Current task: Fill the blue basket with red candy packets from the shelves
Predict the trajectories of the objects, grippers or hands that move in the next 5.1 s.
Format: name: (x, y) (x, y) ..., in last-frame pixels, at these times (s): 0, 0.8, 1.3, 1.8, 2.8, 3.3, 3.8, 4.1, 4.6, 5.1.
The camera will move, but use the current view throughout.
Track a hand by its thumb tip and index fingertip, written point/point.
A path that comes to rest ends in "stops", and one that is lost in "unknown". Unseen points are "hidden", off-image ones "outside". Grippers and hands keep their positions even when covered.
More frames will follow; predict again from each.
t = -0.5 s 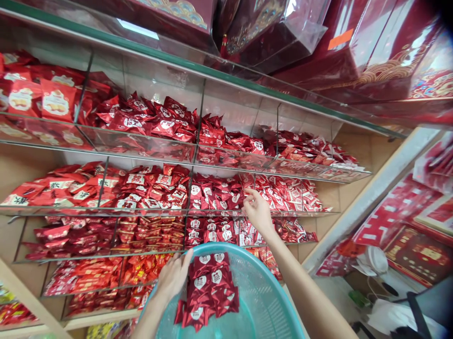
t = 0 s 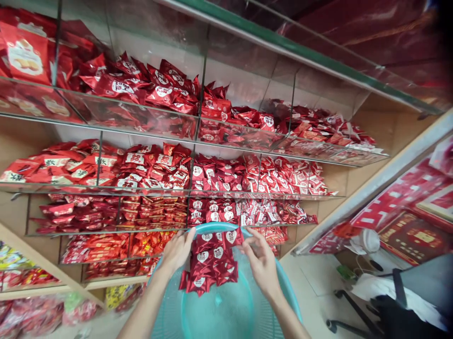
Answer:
blue plastic basket: (223, 290) (222, 290) (222, 289) (223, 287) (222, 290) (224, 292) (225, 294) (225, 293) (223, 283) (225, 280)
dark red candy packet with white label: (233, 237) (222, 253) (221, 251) (221, 251) (224, 250) stops
right hand: (246, 243)/(247, 228) (233, 255)/(236, 250) (233, 256)/(237, 252) (232, 253)/(236, 254) (228, 259)/(229, 246) (233, 260)/(233, 248) (232, 257)/(230, 248) (231, 255)/(230, 248) (232, 255)/(233, 247) (235, 223)/(238, 221)

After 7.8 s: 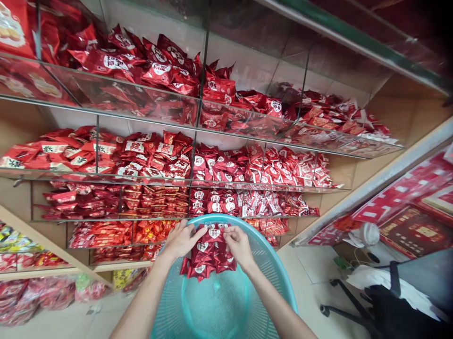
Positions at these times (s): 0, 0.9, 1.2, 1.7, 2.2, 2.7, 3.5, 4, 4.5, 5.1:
dark red candy packet with white label: (225, 237) (225, 237) (225, 237) (225, 237) (225, 237) (240, 285) (249, 255) (249, 247) (248, 247) (233, 243)
dark red candy packet with white label: (214, 232) (208, 241) stops
left hand: (204, 230)/(196, 237) (205, 249)/(195, 238) (202, 255)/(191, 240) (202, 260)/(194, 241) (205, 259)/(195, 240) (206, 255)/(195, 241) (207, 248)/(195, 239) stops
right hand: (224, 232)/(226, 233) (219, 239)/(220, 240) (216, 240)/(218, 242) (214, 241)/(215, 243) (228, 232)/(229, 238) (240, 308)/(236, 266) (253, 246)/(237, 250) (253, 233)/(238, 239) (244, 241)/(243, 242) (231, 236)/(237, 240)

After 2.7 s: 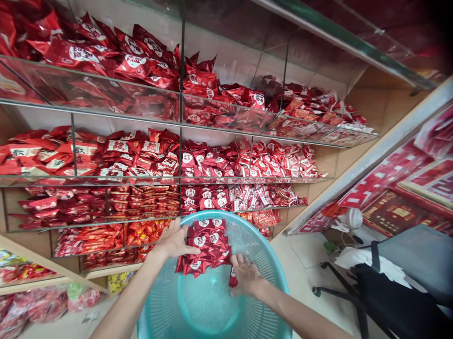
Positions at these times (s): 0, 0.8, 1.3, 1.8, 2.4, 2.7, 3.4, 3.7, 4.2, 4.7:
dark red candy packet with white label: (234, 277) (237, 246) (237, 240) (238, 239) (223, 237) (224, 235) (234, 239) (235, 238) (228, 235) (222, 235)
left hand: (199, 252)/(188, 238) (200, 244)/(188, 237) (199, 244)/(185, 241) (200, 243)/(187, 239) (201, 243)/(188, 239) (200, 243)/(187, 239) (200, 240)/(187, 239) (198, 235)/(184, 240) stops
right hand: (235, 298)/(230, 259) (244, 238)/(229, 244) (244, 226)/(230, 233) (236, 234)/(236, 236) (223, 231)/(230, 234) (226, 228)/(231, 232) (230, 238)/(235, 229) (230, 235)/(229, 234) (226, 240)/(227, 235) (224, 235)/(228, 231)

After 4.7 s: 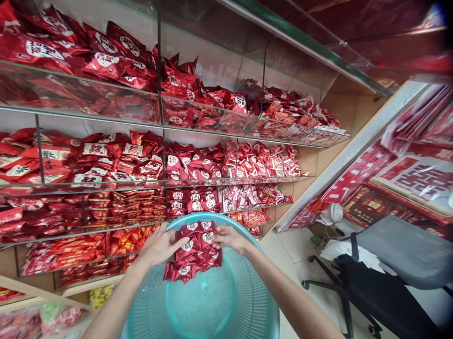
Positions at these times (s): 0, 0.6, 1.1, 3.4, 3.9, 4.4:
blue plastic basket: (201, 282) (201, 275) (204, 276) (270, 268) (276, 272) (274, 274)
dark red candy packet with white label: hidden hidden hidden (279, 274) (265, 288) (257, 287)
left hand: (185, 239)/(172, 245) (185, 239)/(171, 246) (184, 235)/(171, 245) (276, 244)/(276, 251) (262, 277)/(263, 278) (254, 297)/(256, 280)
right hand: (212, 237)/(216, 234) (208, 237)/(218, 235) (229, 210)/(230, 212) (282, 210)/(281, 218) stops

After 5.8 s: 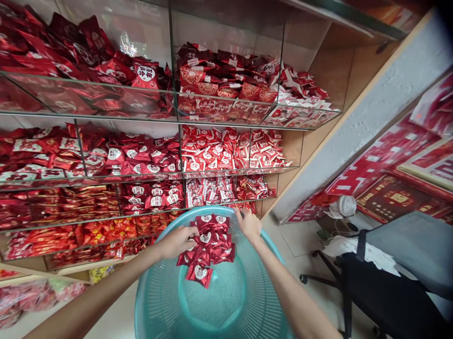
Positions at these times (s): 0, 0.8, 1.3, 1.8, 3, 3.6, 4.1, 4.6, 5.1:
dark red candy packet with white label: (200, 274) (201, 274) (203, 269) hidden (190, 262) (196, 252) hidden hidden hidden
dark red candy packet with white label: hidden hidden hidden hidden (213, 246) (213, 246) (213, 246) (213, 246) (224, 281)
left hand: (197, 243)/(197, 244) (199, 261)/(201, 264) (200, 281)/(212, 279) (201, 293)/(212, 287) (189, 274)/(189, 277) (200, 247)/(199, 252) (207, 277)/(221, 276) (201, 268)/(218, 260) (222, 277)/(234, 275)

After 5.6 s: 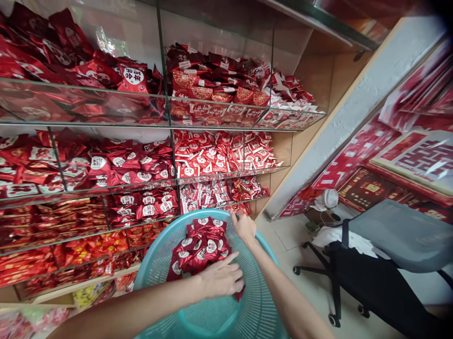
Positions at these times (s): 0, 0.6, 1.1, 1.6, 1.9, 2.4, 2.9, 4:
blue plastic basket: (210, 281) (208, 280) (209, 280) (211, 279) (212, 276) (208, 266) (216, 262) (219, 258)
left hand: (238, 282)/(239, 281) (215, 247)/(218, 235) (223, 267)/(230, 243) (219, 263)/(228, 241) (215, 266)/(230, 250) (215, 251)/(222, 229) (211, 210)/(213, 205) (204, 215)/(203, 213)

